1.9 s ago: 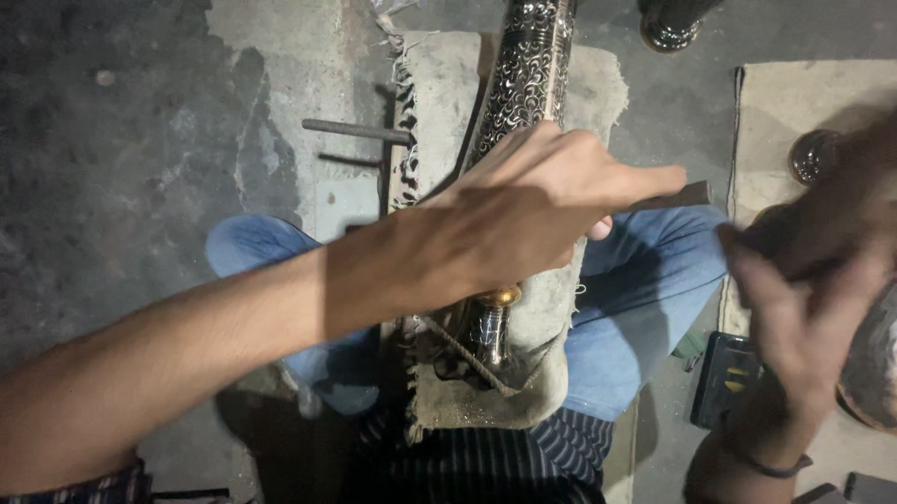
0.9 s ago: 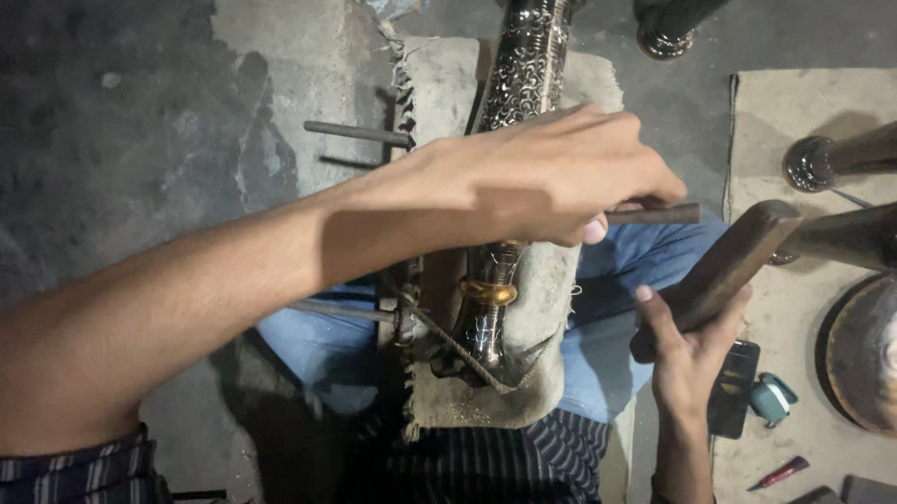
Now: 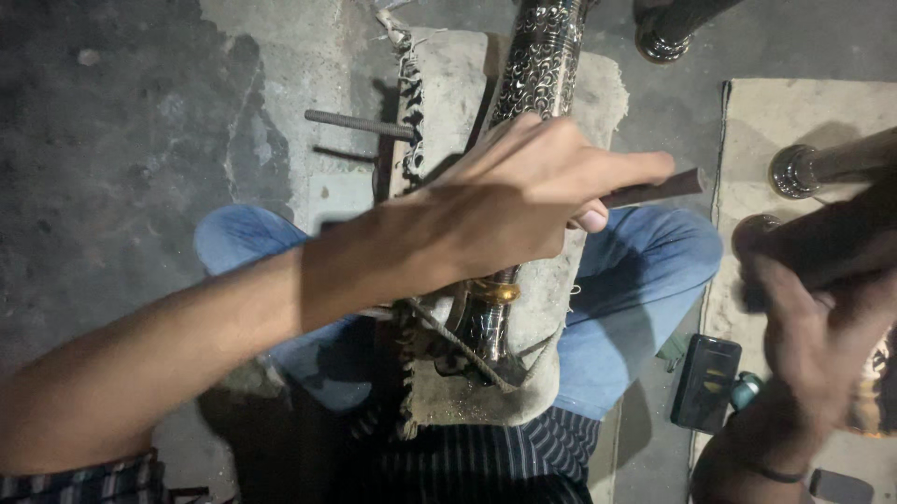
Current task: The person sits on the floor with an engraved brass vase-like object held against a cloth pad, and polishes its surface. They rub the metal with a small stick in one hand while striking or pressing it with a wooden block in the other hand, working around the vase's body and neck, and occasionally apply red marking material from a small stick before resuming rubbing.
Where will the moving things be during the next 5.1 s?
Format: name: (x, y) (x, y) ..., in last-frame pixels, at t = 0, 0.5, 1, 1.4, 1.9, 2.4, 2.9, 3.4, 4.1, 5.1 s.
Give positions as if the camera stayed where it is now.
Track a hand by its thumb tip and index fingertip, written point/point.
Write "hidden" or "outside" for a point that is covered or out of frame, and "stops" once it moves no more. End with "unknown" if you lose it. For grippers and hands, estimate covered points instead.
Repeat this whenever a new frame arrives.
metal engraving chisel with red tip: (634, 195) (635, 198) (648, 221) (646, 240) (653, 224) (654, 220) (625, 187) (636, 198) (637, 230) (656, 217)
wooden striking block: (827, 241) (777, 208) (789, 260) (767, 293) (794, 269) (817, 270) (862, 220) (861, 244) (775, 280) (777, 248)
left hand: (612, 183)/(669, 158) (569, 202)/(623, 189) (599, 220)/(692, 183) (605, 232)/(694, 218) (618, 227)/(714, 202) (601, 217)/(699, 189) (578, 183)/(635, 167) (581, 194)/(636, 187) (598, 225)/(702, 198) (610, 209)/(676, 212)
right hand: (753, 260)/(816, 198) (759, 267)/(840, 204) (715, 261)/(840, 216) (682, 286)/(797, 267) (690, 286)/(797, 254) (726, 275)/outside (792, 265)/(831, 139) (781, 268)/(808, 245) (706, 283)/(827, 259) (734, 280)/(861, 202)

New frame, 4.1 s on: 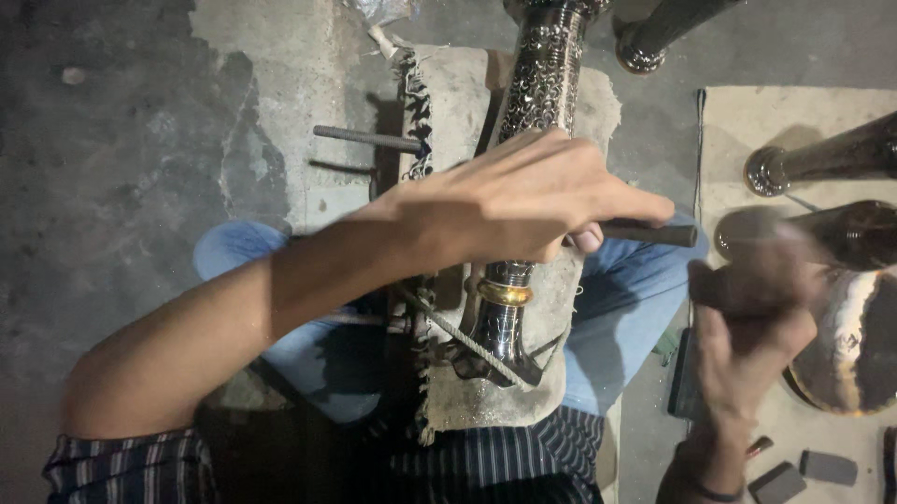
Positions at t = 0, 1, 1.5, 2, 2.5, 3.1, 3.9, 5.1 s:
metal engraving chisel with red tip: (631, 231) (647, 218) (625, 201) (629, 195) (647, 229) (660, 223) (605, 190) (629, 237)
wooden striking block: (757, 273) (758, 243) (870, 200) (827, 170) (847, 274) (871, 256) (861, 153) (789, 247)
left hand: (592, 227)/(690, 199) (603, 212)/(666, 213) (582, 201)/(635, 181) (583, 207)/(636, 178) (616, 225)/(696, 195) (602, 209)/(676, 196) (569, 207)/(607, 170) (604, 231)/(661, 211)
right hand: (693, 279)/(803, 252) (719, 275)/(831, 198) (785, 274)/(859, 189) (809, 264)/(837, 178) (771, 282)/outside (797, 285)/(895, 251) (756, 228)/(793, 122) (760, 272)/(827, 222)

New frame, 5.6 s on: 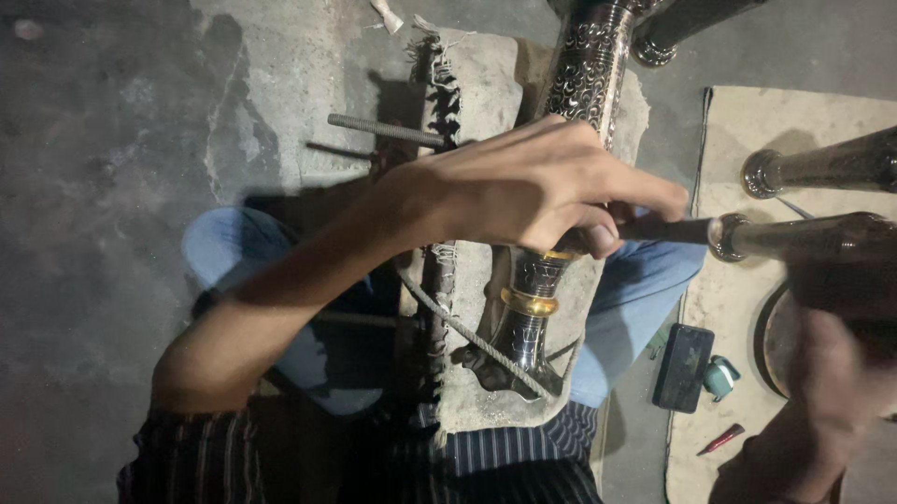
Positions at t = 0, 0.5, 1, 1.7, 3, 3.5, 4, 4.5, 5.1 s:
metal engraving chisel with red tip: (648, 230) (623, 216) (564, 192) (474, 192) (501, 202) (497, 210) (478, 191) (210, 199) (259, 197)
wooden striking block: (848, 280) (801, 197) (774, 108) (613, 154) (505, 125) (586, 137) (622, 113) (659, 274) (651, 254)
left hand: (611, 233)/(677, 210) (589, 206)/(638, 196) (552, 206)/(566, 189) (488, 195)/(489, 197) (521, 214)/(525, 210) (515, 219)/(520, 211) (502, 206)/(496, 191) (232, 173)/(197, 168) (281, 174)/(268, 171)
right hand: (786, 299)/(861, 254) (782, 251)/(841, 170) (750, 170)/(745, 66) (710, 179)/(656, 78) (719, 88)/(601, 32) (691, 63)/outside (744, 109)/(696, 19) (629, 283)/(665, 266) (624, 271)/(672, 254)

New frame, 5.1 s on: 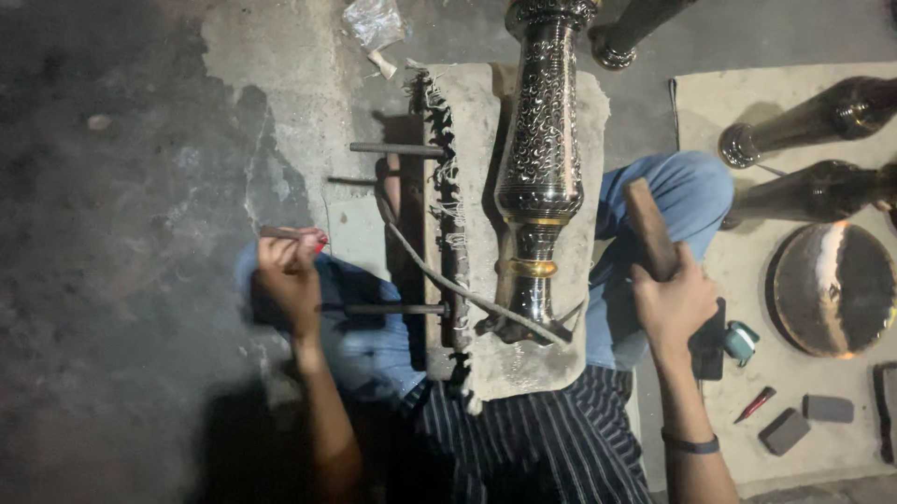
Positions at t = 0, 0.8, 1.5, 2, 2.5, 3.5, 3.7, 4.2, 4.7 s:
metal engraving chisel with red tip: (290, 235) (526, 181) (544, 172) (577, 163) (576, 168) (541, 176) (555, 170) (595, 158) (581, 165)
wooden striking block: (653, 238) (618, 191) (742, 80) (672, 126) (724, 122) (648, 118) (658, 110) (752, 94) (779, 67)
left hand: (307, 212)/(295, 212) (537, 196)/(536, 164) (525, 200)/(542, 165) (554, 180)/(576, 132) (552, 180)/(584, 141) (532, 191)/(542, 160) (535, 187)/(551, 155) (576, 179)/(603, 130) (562, 177)/(589, 142)
right hand: (631, 258)/(672, 235) (583, 209)/(596, 191) (685, 149)/(697, 78) (664, 172)/(702, 114) (675, 158)/(731, 70) (715, 150)/(704, 86) (706, 142)/(704, 54) (697, 172)/(711, 107) (706, 143)/(730, 99)

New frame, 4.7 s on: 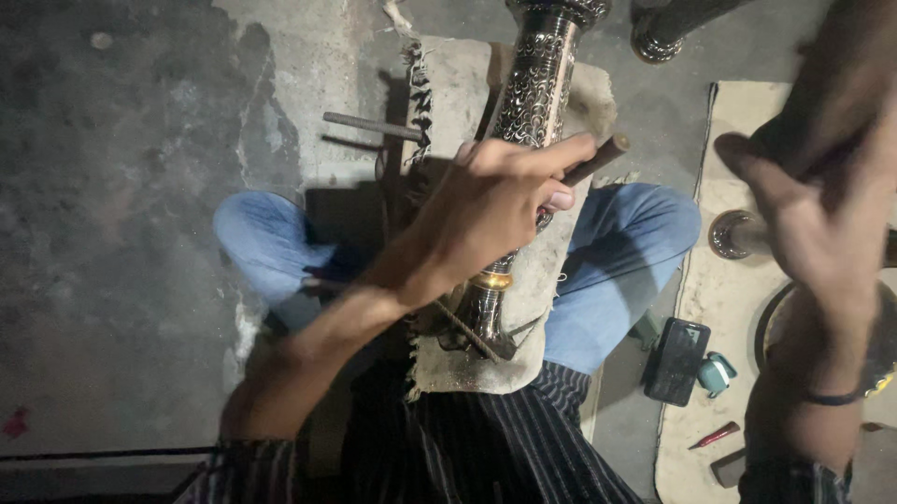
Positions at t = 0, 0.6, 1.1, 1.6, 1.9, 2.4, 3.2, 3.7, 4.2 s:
metal engraving chisel with red tip: (586, 167) (525, 160) (553, 173) (604, 179) (604, 188) (564, 171) (519, 170) (558, 182) (606, 190)
wooden striking block: (834, 91) (739, 64) (673, 90) (779, 108) (787, 142) (828, 55) (729, 56) (664, 111) (838, 152)
left hand: (563, 175)/(599, 143) (529, 174)/(533, 168) (547, 179)/(553, 162) (578, 200)/(611, 159) (580, 208)/(621, 160) (542, 193)/(561, 165) (511, 183)/(519, 179) (547, 199)/(555, 173) (573, 205)/(608, 170)
right hand: (731, 163)/(769, 119) (768, 175)/(782, 54) (727, 147)/(687, 46) (764, 179)/(820, 95) (722, 191)/(807, 80) (751, 153)/(792, 52) (728, 154)/(687, 58) (750, 142)/(710, 41) (773, 179)/(829, 97)

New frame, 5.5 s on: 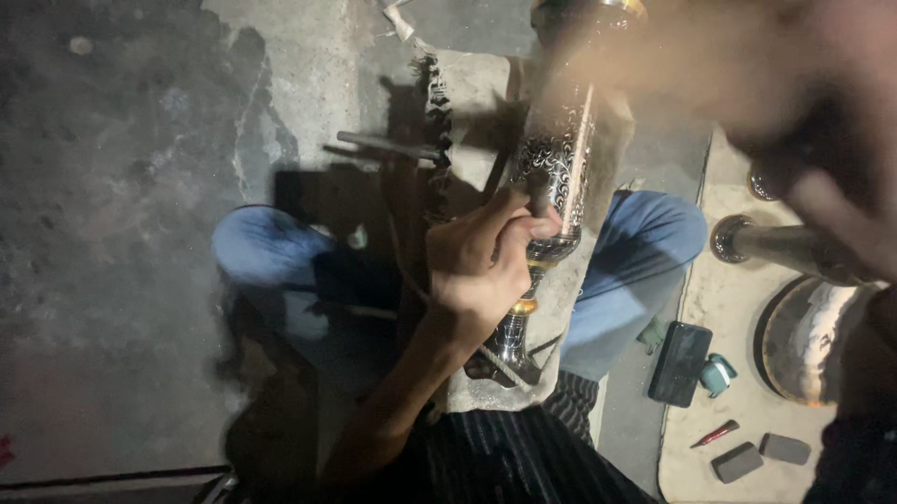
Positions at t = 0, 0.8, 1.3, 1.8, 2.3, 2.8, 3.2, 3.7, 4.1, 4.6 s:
metal engraving chisel with red tip: (538, 199) (569, 192) (591, 202) (542, 203) (534, 199) (528, 211) (525, 215) (520, 224) (437, 231) (399, 246)
wooden striking block: (687, 63) (650, 123) (709, 138) (713, 73) (637, 95) (644, 74) (607, 127) (556, 170) (706, 114) (659, 252)
left hand: (532, 208)/(543, 201) (544, 202)/(558, 166) (564, 206)/(593, 180) (530, 209)/(547, 202) (531, 212)/(546, 215) (525, 222)/(535, 229) (527, 225)/(535, 232) (515, 229)/(535, 236) (451, 245)/(449, 234) (426, 256)/(411, 245)
right hand: (746, 185)/(704, 81) (716, 163)/(677, 61) (749, 190)/(761, 113) (736, 159)/(694, 87) (736, 140)/(681, 54) (719, 171)/(667, 120) (698, 130)/(639, 62) (686, 144)/(602, 61) (710, 198)/(741, 113) (605, 283)/(631, 275)

